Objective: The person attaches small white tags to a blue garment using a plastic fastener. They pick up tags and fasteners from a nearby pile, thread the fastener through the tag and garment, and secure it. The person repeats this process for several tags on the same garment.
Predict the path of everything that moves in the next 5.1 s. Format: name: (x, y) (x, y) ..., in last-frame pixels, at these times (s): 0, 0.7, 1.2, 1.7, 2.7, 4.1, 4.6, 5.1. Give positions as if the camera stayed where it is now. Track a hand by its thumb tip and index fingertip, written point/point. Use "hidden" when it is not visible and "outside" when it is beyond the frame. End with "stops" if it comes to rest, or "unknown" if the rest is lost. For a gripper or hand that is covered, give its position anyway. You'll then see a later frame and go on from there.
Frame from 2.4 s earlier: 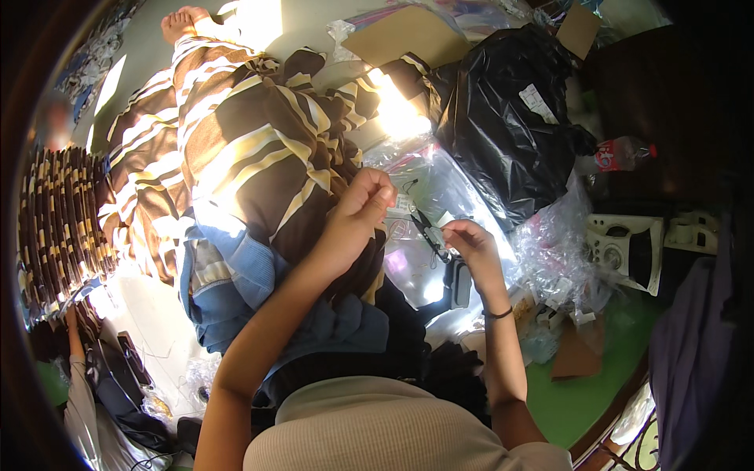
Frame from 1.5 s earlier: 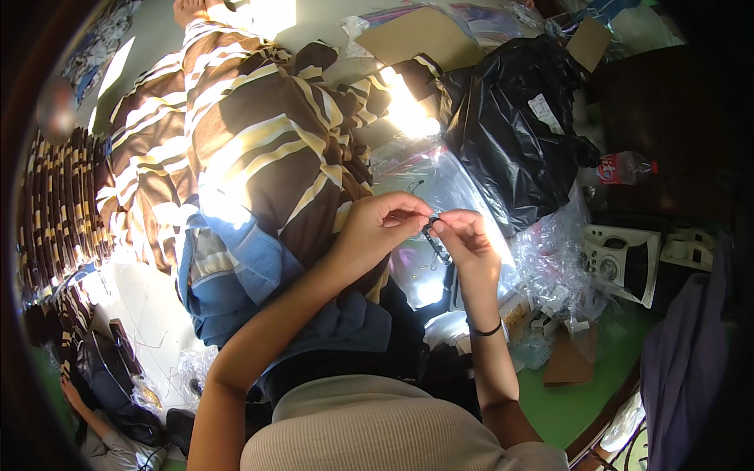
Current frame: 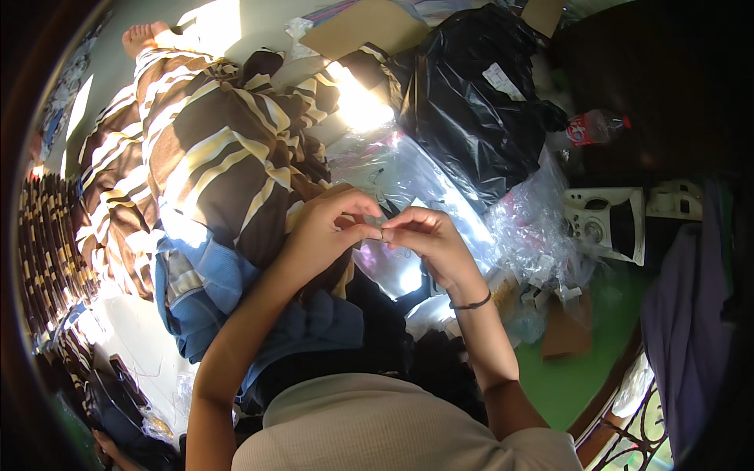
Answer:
small white paper tag: hidden hidden (566, 297) (504, 287) (324, 183) (321, 183) (325, 194) hidden
thin black string fastener: (383, 234) (431, 205) stops
left hand: (378, 231)/(375, 215) (370, 231)/(364, 206) (368, 231)/(366, 208) (498, 303)/(518, 254) (324, 171)/(334, 164) (320, 172)/(329, 163) (328, 184)/(333, 161) unknown
right hand: (392, 236)/(386, 225) (593, 242)/(593, 254) (588, 293)/(589, 293) (535, 291)/(532, 288) (567, 254)/(560, 259) (614, 259)/(613, 262) (522, 199)/(513, 197) (399, 252)/(396, 248)

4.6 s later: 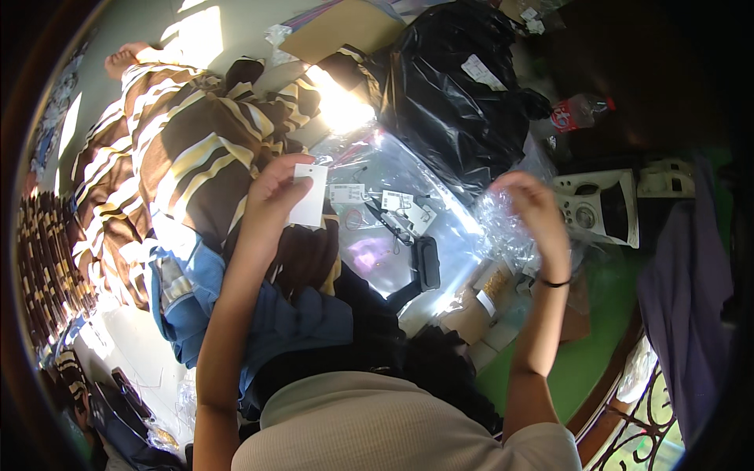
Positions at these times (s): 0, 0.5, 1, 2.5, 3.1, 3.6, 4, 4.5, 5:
small white paper tag: (307, 194) hidden hidden (324, 203) (331, 206) (323, 204) (323, 199) (332, 197) (335, 197)
thin black string fastener: hidden hidden (385, 271) (399, 244) (351, 205) (337, 196) (331, 202) (340, 206) (344, 205)
right hand: (506, 187)/(497, 185) (389, 250)/(385, 245) (392, 273)/(385, 258) (394, 252)/(387, 241) (357, 207)/(357, 196) (338, 196)/(348, 189) (337, 200)/(348, 194) (344, 202)/(356, 193) (346, 197)/(362, 190)

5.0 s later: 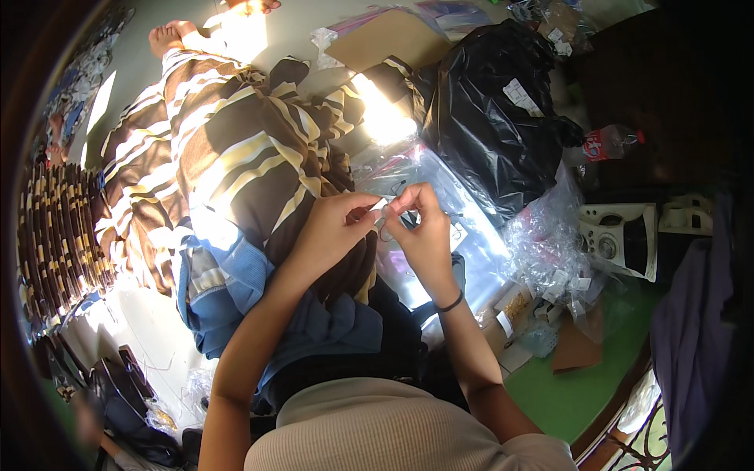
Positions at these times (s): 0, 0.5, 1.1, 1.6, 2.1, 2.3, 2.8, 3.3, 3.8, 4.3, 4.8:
small white paper tag: (376, 208) (369, 219) (365, 215) (379, 210) (378, 213) (378, 212) hidden hidden hidden (404, 219) (404, 219)
thin black string fastener: (384, 217) (388, 202) (372, 210) (391, 203) (388, 201) (387, 198) (386, 198) (388, 206) (415, 217) hidden hidden
left hand: (376, 214)/(381, 201) (374, 205)/(381, 200) (352, 182)/(360, 182) (345, 178)/(354, 177) (377, 200)/(382, 195) (375, 201)/(379, 192) (376, 204)/(376, 189) (381, 211)/(379, 190) (397, 215)/(385, 176) (388, 209)/(376, 178) (436, 236)/(439, 210)
right hand: (387, 209)/(403, 204) (387, 209)/(407, 201) (382, 229)/(393, 214) (425, 215)/(424, 210) (395, 215)/(392, 198) (393, 208)/(394, 194) (393, 207)/(394, 195) (395, 208)/(391, 202) (430, 215)/(423, 201) (434, 255)/(436, 245) (438, 246)/(437, 240)

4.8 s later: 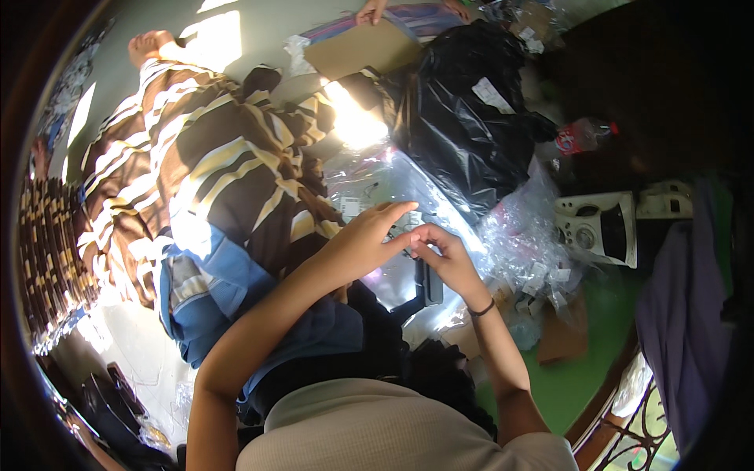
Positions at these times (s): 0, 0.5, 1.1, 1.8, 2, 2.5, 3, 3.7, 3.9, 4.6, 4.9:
small white paper tag: hidden hidden hidden (605, 266) (484, 239) hidden hidden (373, 228) stops
thin black string fastener: (410, 244) (409, 246) (391, 243) (386, 222) (377, 208) hidden hidden hidden (390, 230) (410, 227) (399, 221)
left hand: (410, 235)/(411, 209) (391, 250)/(391, 248) (382, 245)/(383, 241) (374, 221)/(378, 219) (372, 216)/(373, 210) (387, 230)/(378, 221) (381, 239)/(375, 232) (382, 237)/(371, 224) (381, 235)/(369, 221) (379, 228)/(371, 224) (380, 230)/(379, 220)
right hand: (413, 246)/(412, 240) (430, 248)/(434, 241) (583, 288)/(585, 291) (608, 262)/(613, 261) (496, 241)/(500, 232) (381, 244)/(377, 223) (381, 253)/(373, 239) (372, 261)/(390, 247) (378, 251)/(392, 245) (412, 221)/(412, 229) (403, 226)/(404, 225)

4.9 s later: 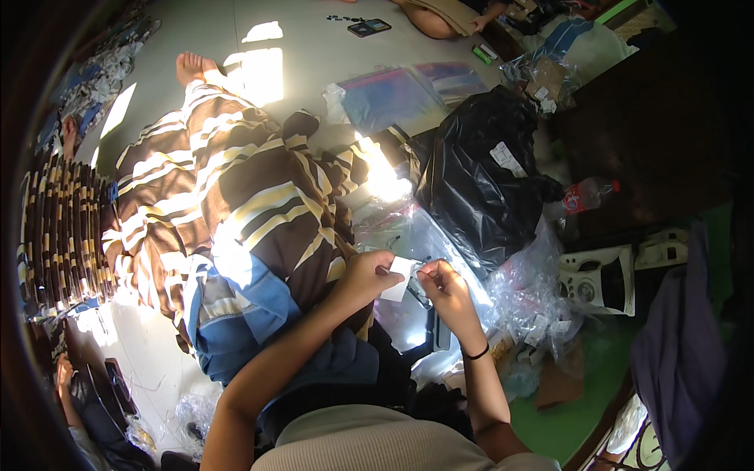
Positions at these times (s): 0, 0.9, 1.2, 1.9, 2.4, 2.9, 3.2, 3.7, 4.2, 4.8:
small white paper tag: (397, 278) (399, 287) (403, 287) (399, 284) (396, 282) (418, 268) (399, 247) (422, 278) (414, 274) (409, 273)
thin black string fastener: (418, 272) (414, 275) (414, 279) (417, 267) (413, 265) (420, 257) (415, 256) (423, 264) (418, 266) (412, 260)
left hand: (400, 279)/(400, 270) (407, 287)/(411, 271) (406, 291)/(413, 276) (410, 271)/(413, 268) (404, 267)/(404, 267) (388, 239)/(394, 239) (379, 234)/(388, 237) (396, 251)/(400, 254) (408, 262)/(411, 261) (406, 260)/(411, 253)
right hand: (421, 277)/(422, 276) (418, 279)/(423, 278) (415, 286)/(421, 282) (418, 275)/(421, 278) (419, 274)/(419, 272) (442, 272)/(441, 273) (442, 272)/(440, 270) (438, 274)/(440, 272) (432, 279)/(432, 269) (416, 267)/(417, 258)

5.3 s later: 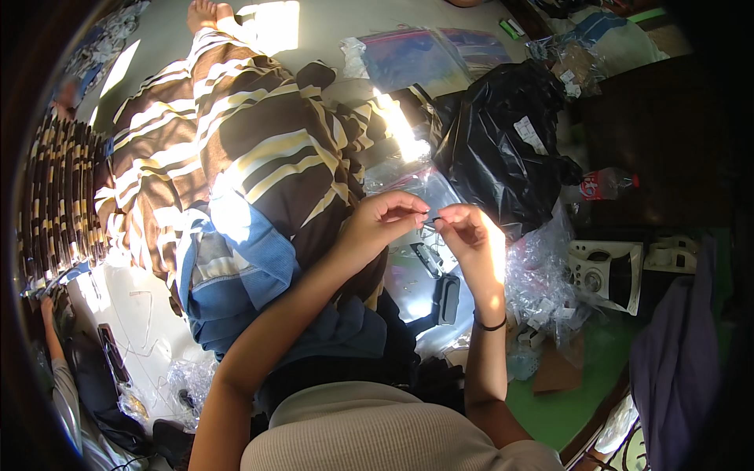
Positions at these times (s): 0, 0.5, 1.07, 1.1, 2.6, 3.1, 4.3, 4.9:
small white paper tag: (429, 238) (427, 236) (427, 238) (427, 238) hidden hidden (403, 236) (403, 236)
thin black string fastener: (431, 220) (428, 216) (427, 218) (427, 218) (424, 224) (422, 234) hidden hidden
left hand: (420, 221)/(426, 210) (419, 221)/(415, 203) (418, 226)/(416, 204) (418, 227)/(416, 205) (416, 230)/(415, 214) (420, 243)/(423, 227) (407, 339)/(406, 326) (401, 312)/(412, 294)
right hand: (438, 224)/(442, 215) (435, 224)/(438, 215) (432, 223)/(434, 214) (431, 223)/(433, 214) (431, 226)/(429, 221) (432, 243)/(430, 234) (416, 279)/(415, 272) (414, 284)/(411, 272)

